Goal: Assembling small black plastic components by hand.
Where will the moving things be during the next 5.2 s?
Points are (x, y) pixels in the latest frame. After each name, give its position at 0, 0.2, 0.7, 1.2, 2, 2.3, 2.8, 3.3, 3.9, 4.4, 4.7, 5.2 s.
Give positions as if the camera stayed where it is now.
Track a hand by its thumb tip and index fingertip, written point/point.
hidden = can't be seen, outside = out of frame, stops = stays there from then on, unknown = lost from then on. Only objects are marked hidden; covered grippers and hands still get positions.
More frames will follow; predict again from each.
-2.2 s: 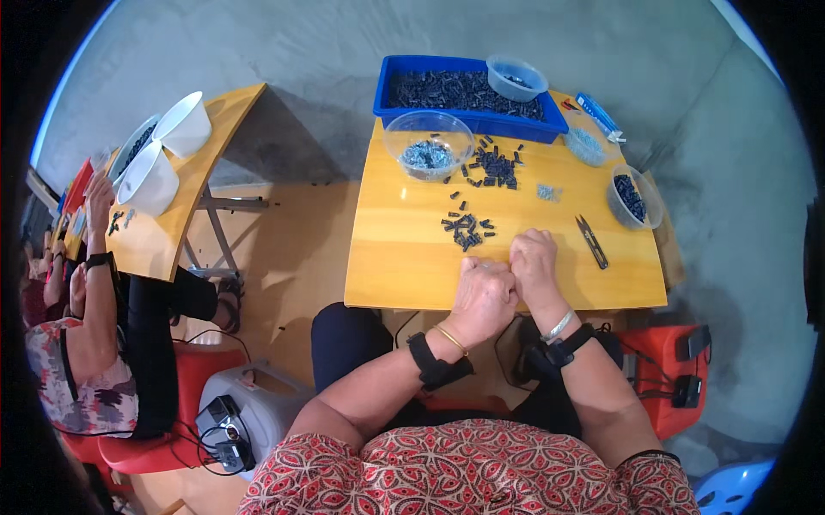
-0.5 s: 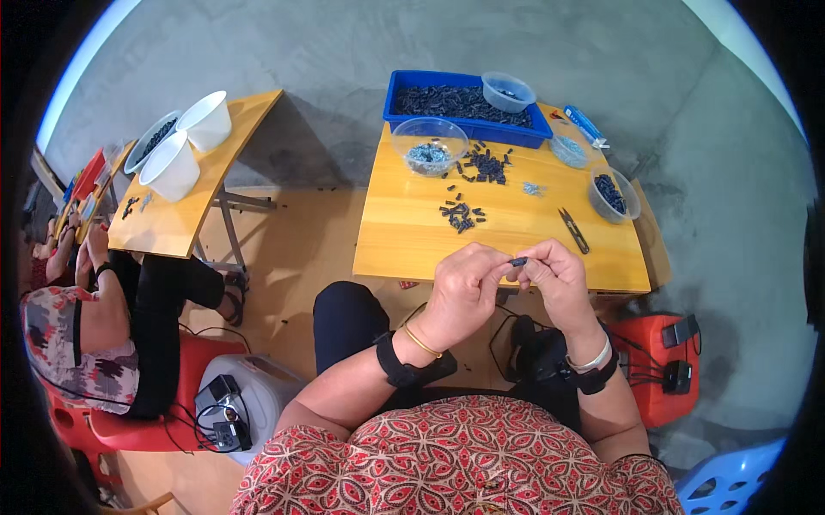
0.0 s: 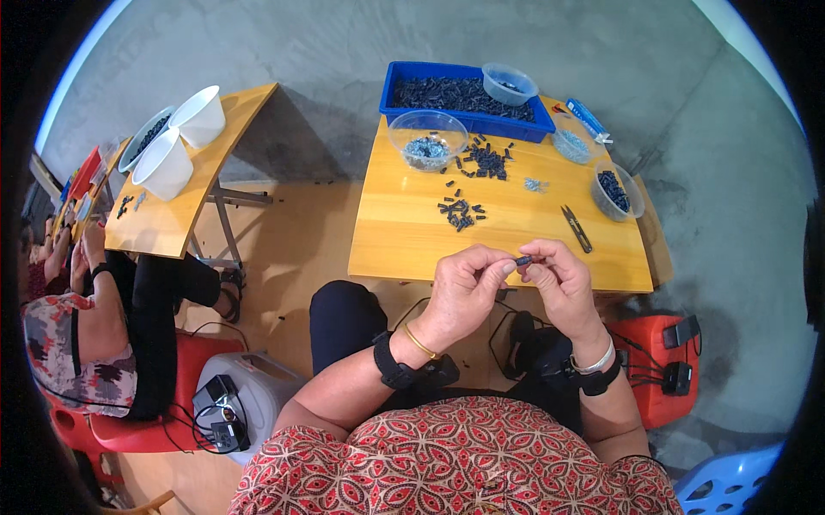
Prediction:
black plastic housing: hidden hidden hidden hidden (494, 247) (494, 254) (489, 254) (487, 252) (487, 253) (492, 248) (520, 259) (537, 286)
small silver metal insert: hidden hidden hidden hidden hidden hidden hidden hidden hidden (549, 219) (564, 250) (562, 278)
left hand: (509, 264)/(511, 267) (510, 272)/(508, 274) (508, 262)/(507, 265) (504, 269)/(506, 270) (488, 247)/(495, 250) (487, 253)/(494, 253) (485, 258)/(494, 254) (484, 255)/(492, 250) (482, 257)/(493, 250) (486, 249)/(495, 242) (510, 260)/(522, 251) (524, 283)/(540, 276)
right hand: (531, 265)/(527, 253) (537, 261)/(535, 256) (591, 166)/(594, 161) (491, 180)/(490, 175) (504, 242)/(502, 236) (554, 204)/(556, 201) (543, 201)/(546, 196) (548, 207)/(549, 202) (546, 199)/(545, 194) (551, 218)/(544, 214) (572, 247)/(566, 241) (570, 275)/(568, 272)

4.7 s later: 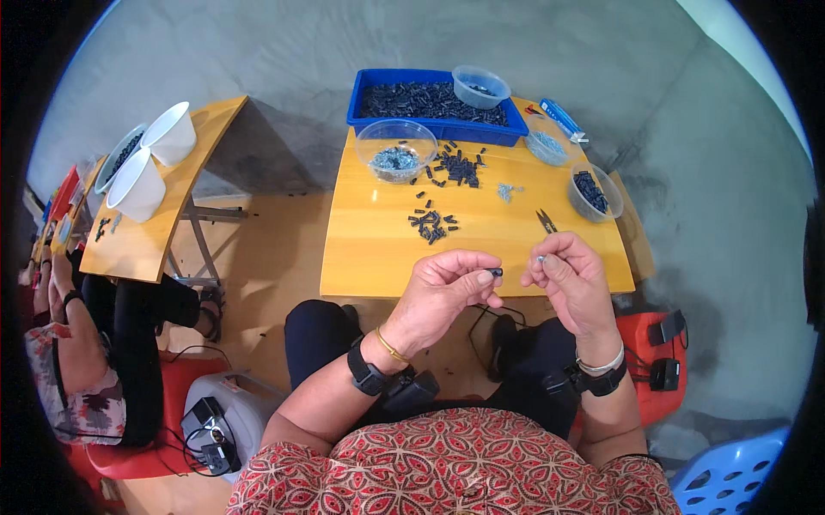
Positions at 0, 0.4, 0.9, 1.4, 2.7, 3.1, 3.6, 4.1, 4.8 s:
black plastic housing: (495, 272) (512, 301) (508, 291) (506, 291) (450, 264) (452, 264) (454, 265) (487, 284) (486, 290)
small silver metal insert: (540, 260) (538, 291) (526, 292) (513, 296) (454, 265) (456, 265) (458, 264) (491, 284) (491, 291)
black plastic cap: hidden hidden hidden hidden hidden hidden (485, 252) (505, 284) (501, 295)
left hand: (485, 273)/(497, 263) (498, 299)/(515, 290) (494, 296)/(503, 281) (495, 295)/(501, 284) (443, 268)/(447, 264) unknown
right hand: (549, 257)/(543, 250) (547, 288)/(545, 285) (533, 288)/(534, 283) (528, 292)/(528, 291) (462, 265)/(460, 235) (461, 231)/(461, 225) (492, 252)/(490, 249) (519, 285)/(517, 278) (509, 297)/(509, 289)

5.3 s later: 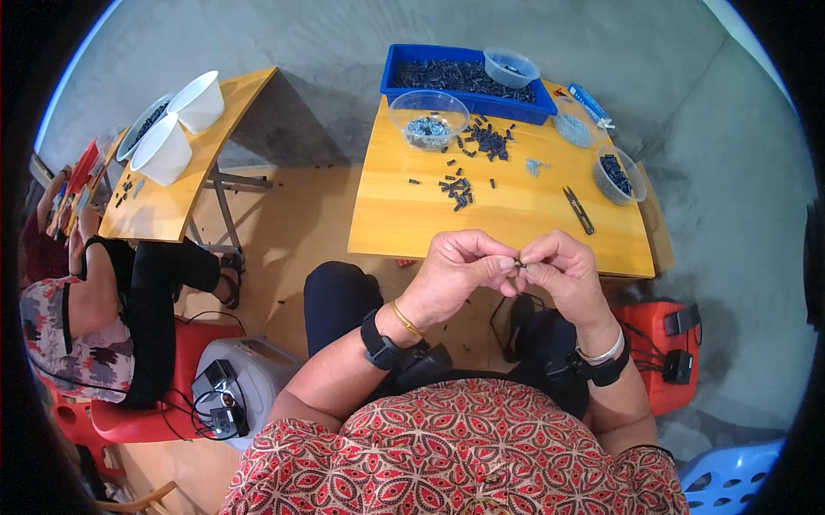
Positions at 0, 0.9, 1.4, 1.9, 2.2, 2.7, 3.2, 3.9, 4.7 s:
black plastic housing: (517, 263) (504, 242) (508, 240) (511, 243) (508, 236) (504, 223) (499, 209) (534, 231) hidden
black plastic cap: (523, 265) (508, 244) hidden hidden hidden hidden hidden (539, 230) hidden
left hand: (505, 259)/(513, 255) (496, 240)/(500, 231) (506, 243)/(504, 240) (507, 248)/(503, 246) (504, 246)/(502, 247) (504, 249)/(499, 251) (508, 220)/(506, 226) (526, 236)/(529, 232) (514, 244)/(514, 250)
right hand: (528, 266)/(531, 263) (511, 248)/(514, 244) (519, 247)/(517, 241) (522, 210)/(514, 204) (516, 210)/(508, 206) (508, 217)/(506, 222) (530, 221)/(529, 212) (542, 232)/(542, 227) (634, 173)/(635, 168)

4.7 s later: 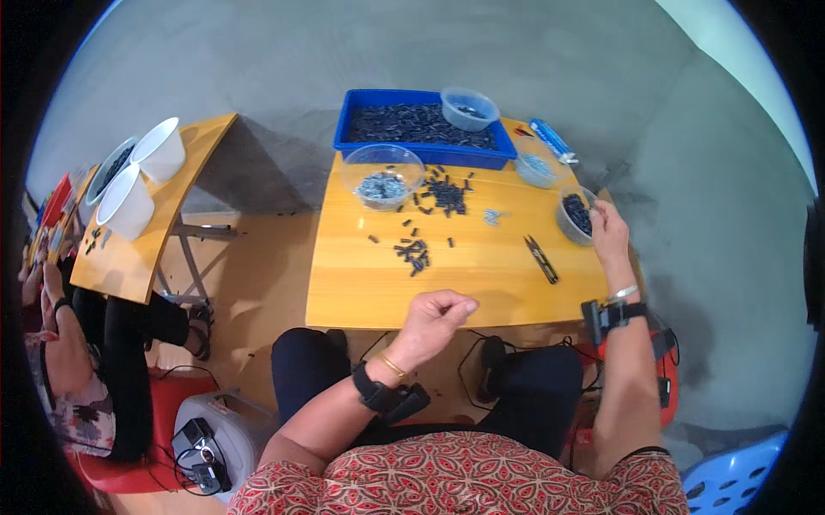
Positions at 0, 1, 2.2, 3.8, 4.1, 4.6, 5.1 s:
black plastic housing: hidden hidden hidden (456, 240) (458, 242) (471, 256) (460, 295)
left hand: (472, 305)/(474, 310) (454, 302)/(462, 300) (457, 301)/(465, 299) (475, 331)/(481, 316) (475, 341)/(482, 310) (466, 327)/(466, 294) (453, 293)/(462, 294)
right hand: (597, 212)/(598, 206) (464, 208)/(456, 197) (443, 213)/(443, 209) (463, 264)/(458, 256) (465, 247)/(465, 243) (473, 261)/(477, 257) (461, 302)/(459, 290)

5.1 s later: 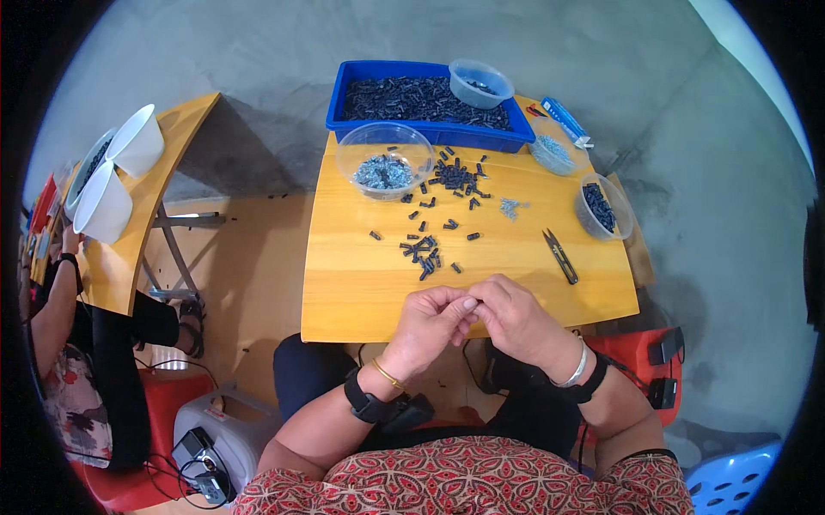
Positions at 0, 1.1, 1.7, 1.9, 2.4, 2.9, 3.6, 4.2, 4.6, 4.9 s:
black plastic housing: (478, 303) (482, 303) (474, 296) (487, 315) (490, 319) (477, 298) (469, 294) stops
small silver metal insert: hidden hidden hidden hidden hidden (517, 259) (509, 275) (502, 275) stops
left hand: (470, 300)/(479, 300) (475, 306)/(480, 302) (469, 297)/(475, 297) (479, 315)/(483, 311) (484, 322)/(487, 318) (471, 303)/(479, 299) (460, 297)/(473, 289) stops
right hand: (480, 311)/(478, 299) (518, 242)/(518, 239) (524, 242)/(520, 239) (523, 253)/(519, 247) (514, 249)/(510, 242) (517, 262)/(516, 257) (517, 275)/(510, 270) (511, 276)/(500, 266) stops

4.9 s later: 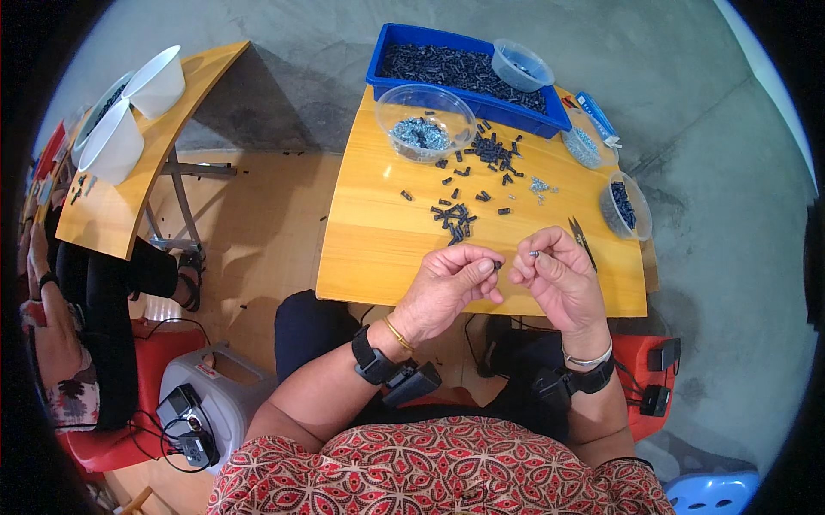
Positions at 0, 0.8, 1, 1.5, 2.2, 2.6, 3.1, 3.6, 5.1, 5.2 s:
black plastic housing: (498, 264) (495, 263) (495, 262) (497, 267) (500, 265) (501, 267) (500, 273) (497, 266) (489, 309) (484, 300)
small silver metal insert: (534, 254) (519, 258) (510, 259) (505, 263) (510, 261) (506, 264) (504, 264) (502, 265) (493, 309) (488, 299)
left hand: (486, 263)/(501, 258) (484, 263)/(499, 259) (485, 262)/(500, 258) (487, 266)/(503, 259) (487, 266)/(500, 259) (490, 269)/(499, 262) (492, 271)/(499, 269) (487, 267)/(496, 264) (475, 305)/(487, 304) (473, 298)/(484, 297)
right hand: (545, 258)/(537, 246) (521, 257)/(514, 251) (514, 259)/(511, 251) (511, 263)/(508, 253) (517, 259)/(514, 256) (512, 260)/(514, 261) unknown

